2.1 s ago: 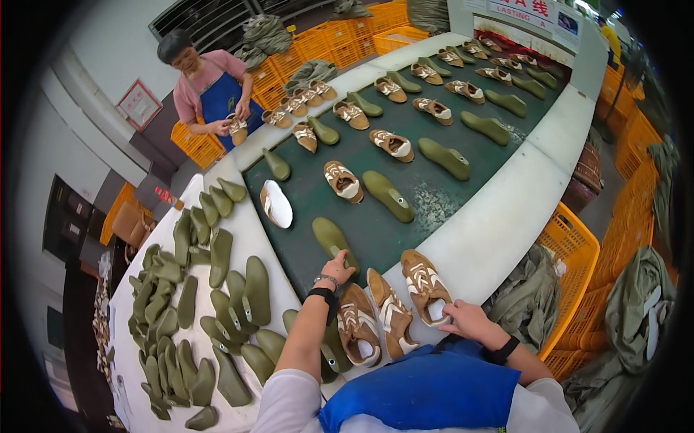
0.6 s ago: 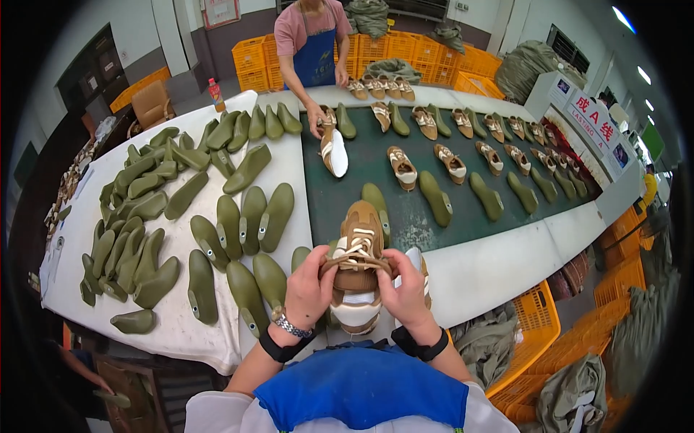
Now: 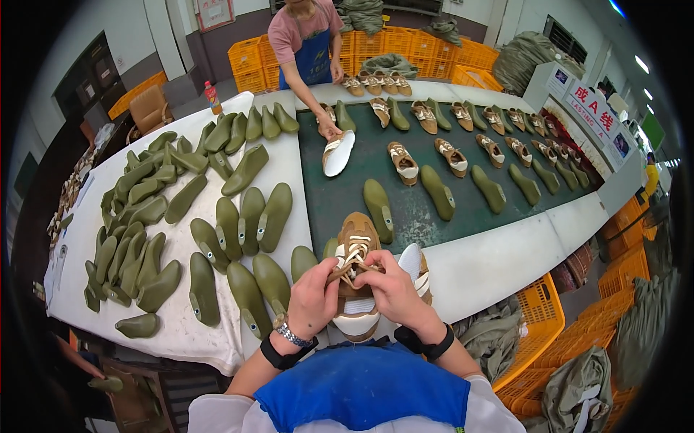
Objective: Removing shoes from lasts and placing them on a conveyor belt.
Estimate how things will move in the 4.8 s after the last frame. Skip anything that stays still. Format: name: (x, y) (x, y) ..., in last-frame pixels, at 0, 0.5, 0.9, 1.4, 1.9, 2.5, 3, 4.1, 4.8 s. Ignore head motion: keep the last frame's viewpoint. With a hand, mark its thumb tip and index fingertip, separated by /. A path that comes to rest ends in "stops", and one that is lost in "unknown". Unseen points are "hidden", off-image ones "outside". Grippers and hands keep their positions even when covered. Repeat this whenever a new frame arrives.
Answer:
brown and white sneaker: (356, 268) (360, 273) (335, 267) (329, 197) (349, 174) (375, 178) stops
brown and white sneaker: (337, 154) (337, 154) (337, 154) (337, 154) (200, 212) (274, 186) (335, 207) (350, 240) (340, 238)
left hand: (334, 278)/(333, 262) (337, 280)/(351, 268) (331, 285)/(337, 284) (272, 214)/(263, 184) (224, 202)/(217, 176) (279, 221)/(261, 186) (325, 242)/(312, 208) (348, 252)/(348, 241) (366, 265)/(371, 243)
right hand: (370, 285)/(358, 280) (369, 282)/(362, 276) (362, 273)/(358, 257) (348, 244)/(347, 231) (367, 202)/(363, 190) (296, 186)/(280, 191) (361, 246)/(375, 207) (361, 259)/(361, 247) (366, 260)/(367, 247)

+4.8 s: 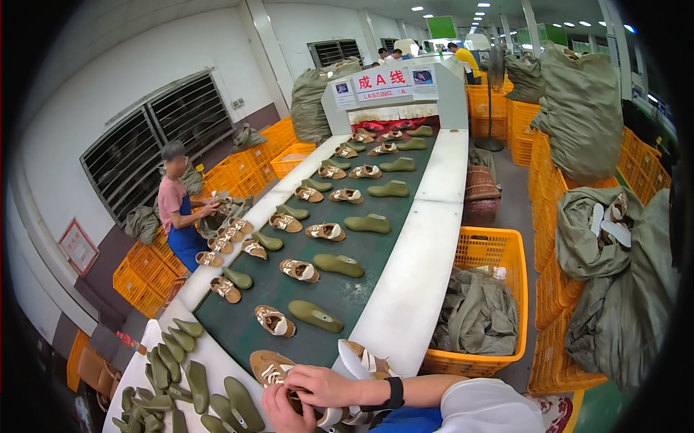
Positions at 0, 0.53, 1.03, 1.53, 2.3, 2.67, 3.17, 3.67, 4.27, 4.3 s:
brown and white sneaker: (286, 384) (288, 378) (292, 383) (296, 386) (299, 389) (284, 397) (296, 361) (407, 291) (400, 293) (400, 293)
green shoe last: (243, 403) (243, 403) (243, 403) (243, 403) (243, 403) (243, 403) (243, 403) (249, 377) (281, 353) (282, 351)
left hand: (299, 396)/(286, 383) (293, 395)/(292, 386) (301, 408)/(291, 396) (309, 402)/(299, 393) (295, 408)/(266, 396) (285, 412)/(261, 398) (267, 432)/(249, 423) (261, 381)/(252, 375) (298, 364)/(285, 356) (298, 369)/(285, 358)
right hand: (299, 392)/(289, 385) (302, 391)/(291, 381) (306, 389)/(300, 382) (316, 394)/(314, 385) (324, 395)/(307, 399) (318, 413)/(306, 406) (321, 372)/(317, 361) (424, 320)/(427, 310) (416, 317)/(416, 307) (411, 314)/(410, 304)

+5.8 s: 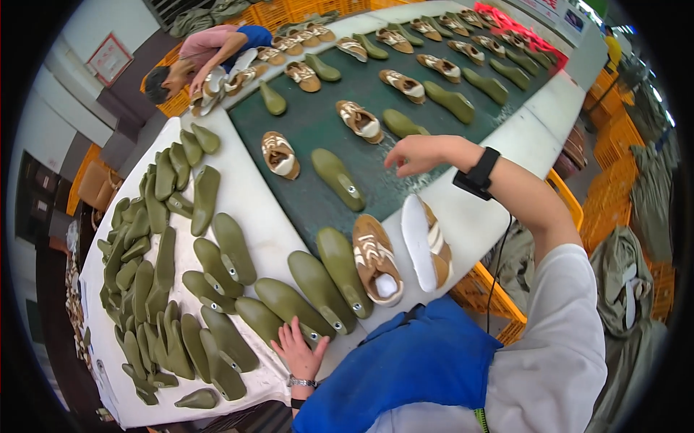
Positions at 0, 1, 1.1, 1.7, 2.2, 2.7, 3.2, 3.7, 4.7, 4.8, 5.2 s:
brown and white sneaker: hidden hidden hidden hidden hidden hidden (100, 173) (100, 173) (100, 173) (140, 279) (130, 312)
brown and white sneaker: (426, 242) (404, 248) (412, 241) (457, 224) stops
brown and white sneaker: (375, 259) (372, 262) (378, 259) (423, 233) stops
green shoe last: (229, 338) (229, 338) (229, 338) (229, 338) (224, 340) (273, 332) (277, 326) stops
green shoe last: (264, 323) (267, 328) (270, 325) (292, 306) (294, 300) stops
green shoe last: (293, 310) (293, 310) (293, 310) (313, 292) (326, 270) stops
green shoe last: (321, 290) (321, 290) (321, 290) (339, 282) (345, 259) stops
green shoe last: (344, 271) (344, 271) (344, 271) (368, 255) (380, 236) stops
green shoe last: (208, 292) (208, 292) (208, 292) (208, 292) (208, 292) (208, 292) (212, 279) (233, 251) stops
green shoe last: (221, 365) (221, 365) (221, 365) (221, 365) (221, 365) (221, 365) (221, 365) (221, 365) (220, 288) stops
left hand: (328, 341)/(294, 320) (298, 330)/(267, 319) (286, 324)/(256, 319) (323, 311)/(297, 293) (241, 342)/(218, 336) (304, 343)/(277, 331) (222, 276)/(206, 280) (242, 258)/(219, 256) (221, 261)/(195, 260) (218, 241)/(193, 241) (198, 267)/(196, 262)
right hand: (401, 177)/(392, 169) (399, 303)/(388, 286) (410, 294)/(408, 280) (366, 279)/(356, 250) (350, 278)/(341, 262) (352, 278)/(343, 263) unknown

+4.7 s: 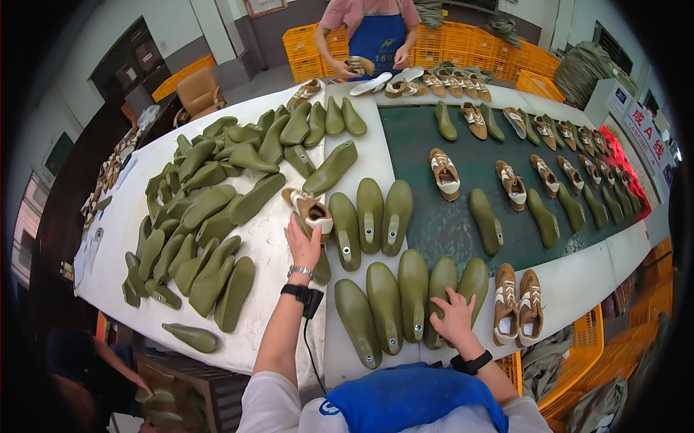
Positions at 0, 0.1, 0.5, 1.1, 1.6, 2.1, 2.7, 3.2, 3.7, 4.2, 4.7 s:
brown and white sneaker: (309, 211) (305, 206) (299, 213) (433, 285) (501, 300) (511, 303) (514, 312) (498, 312) (487, 319) (449, 296) (434, 200)
left hand: (319, 232)/(292, 216) (327, 213)/(300, 197) (293, 225)/(292, 218) (414, 328)/(409, 313) (477, 311)/(484, 302) (492, 326)/(496, 312) (484, 312)/(489, 301) (490, 330)/(498, 314) (482, 338)/(477, 337) (434, 317)/(429, 298) (377, 341)/(361, 327)
right hand: (433, 316)/(433, 302) (434, 315)/(435, 301) (430, 314)/(433, 300) (438, 328)/(439, 300) (501, 322)/(516, 302) (493, 333)/(495, 325) (498, 350)/(503, 349) (504, 331)/(518, 310) (496, 333)/(502, 312) (468, 335)/(468, 319) (436, 216)/(439, 206)

